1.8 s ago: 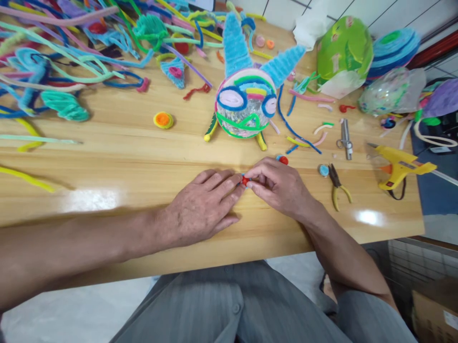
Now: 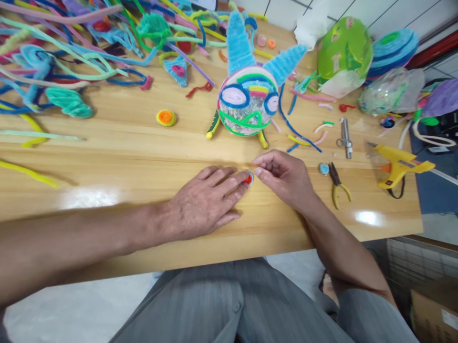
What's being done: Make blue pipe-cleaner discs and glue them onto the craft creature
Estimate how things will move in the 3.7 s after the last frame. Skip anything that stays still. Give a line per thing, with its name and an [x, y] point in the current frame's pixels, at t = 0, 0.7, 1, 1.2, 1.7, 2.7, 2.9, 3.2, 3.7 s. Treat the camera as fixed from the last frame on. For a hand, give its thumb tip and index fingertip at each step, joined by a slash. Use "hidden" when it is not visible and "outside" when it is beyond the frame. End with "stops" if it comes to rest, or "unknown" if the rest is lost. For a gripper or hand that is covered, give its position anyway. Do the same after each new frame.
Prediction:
left hand: [238, 209]/[246, 186] [237, 207]/[248, 186] [241, 209]/[232, 213] [243, 209]/[227, 214] [245, 216]/[224, 217] stops
right hand: [255, 169]/[252, 166] [254, 171]/[251, 168] [253, 171]/[252, 168] [253, 172]/[251, 168] [246, 188]/[247, 170] [245, 185]/[246, 175] stops

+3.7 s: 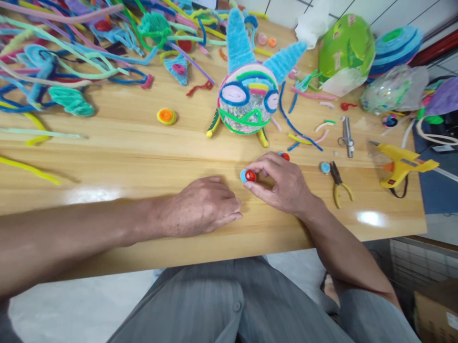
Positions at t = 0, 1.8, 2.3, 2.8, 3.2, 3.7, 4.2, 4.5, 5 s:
yellow hot glue gun: [401, 162] [386, 149] [457, 127] [425, 84] [386, 34] [361, 62] [355, 82] [340, 105] [337, 108]
left hand: [243, 214]/[225, 216] [243, 213]/[226, 216] [245, 215]/[229, 216] [240, 184]/[237, 189] [238, 140]/[239, 75] [252, 128]/[256, 57] [252, 130]/[245, 60] [252, 134]/[245, 64] [248, 136]/[248, 59]
right hand: [246, 181]/[247, 175] [380, 163]/[386, 165] [394, 146]/[414, 141] unknown

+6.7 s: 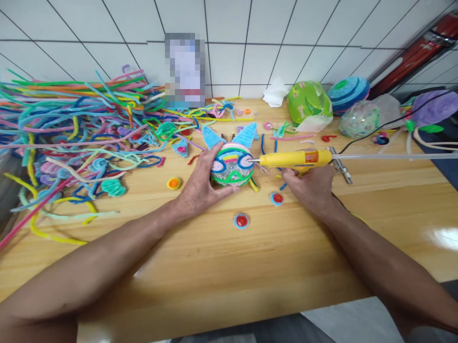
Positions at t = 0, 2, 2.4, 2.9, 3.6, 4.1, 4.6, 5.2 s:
yellow hot glue gun: [296, 159] [296, 158] [296, 159] [296, 158] [297, 157] [295, 158] [302, 134] [402, 143]
right hand: [287, 169]/[290, 168] [287, 171]/[292, 171] [287, 171]/[290, 171] [287, 170]/[291, 170] [287, 169]/[290, 173] [277, 164]/[284, 168] [282, 145]/[294, 156] [383, 151]/[384, 162]

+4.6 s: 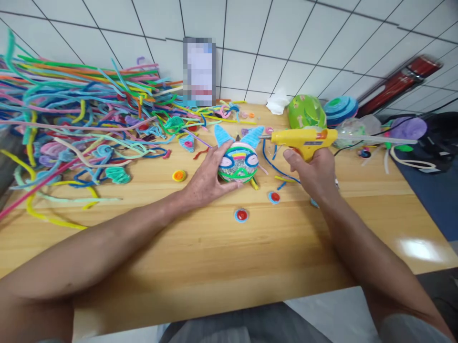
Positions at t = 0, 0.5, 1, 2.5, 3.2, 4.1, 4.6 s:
yellow hot glue gun: [304, 140] [383, 157] [370, 170] [364, 171] stops
blue pipe-cleaner disc with red bead: [274, 197] [274, 197] [274, 197] [262, 158] [257, 159] stops
right hand: [286, 148]/[295, 159] [367, 162]/[367, 172] [357, 184]/[374, 189] [257, 164]/[259, 157] [253, 167]/[255, 157] stops

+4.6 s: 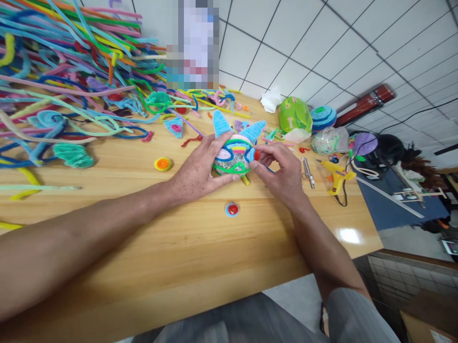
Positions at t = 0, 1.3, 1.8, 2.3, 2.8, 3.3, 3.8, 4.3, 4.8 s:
left hand: [237, 178]/[240, 134] [237, 178]/[239, 134] [237, 179]/[238, 134] [237, 179]/[237, 133] [237, 179]/[238, 133] [237, 179]/[237, 133] [238, 176]/[226, 126] [236, 173]/[226, 130] [235, 171]/[225, 131]
right hand: [250, 161]/[250, 151] [253, 161]/[252, 153] [253, 161]/[252, 153] [252, 161]/[251, 153] [254, 162]/[253, 151] [255, 160]/[255, 149] [271, 167]/[271, 161] [268, 179]/[266, 182] [312, 218]/[311, 223]

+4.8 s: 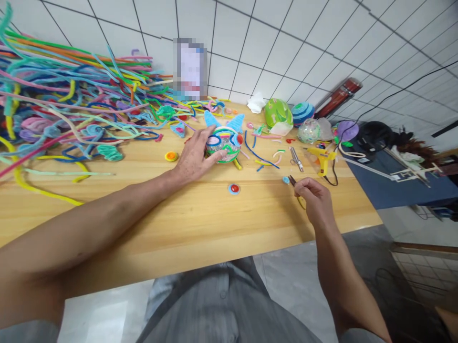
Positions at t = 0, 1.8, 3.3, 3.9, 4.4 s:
yellow hot glue gun: [322, 156] [323, 147] [258, 177] [254, 178] [251, 177]
left hand: [226, 153]/[215, 126] [217, 163]/[212, 125] [228, 164]/[226, 130] stops
right hand: [295, 188]/[295, 192] [314, 152]/[315, 154] [254, 177]/[253, 174] stops

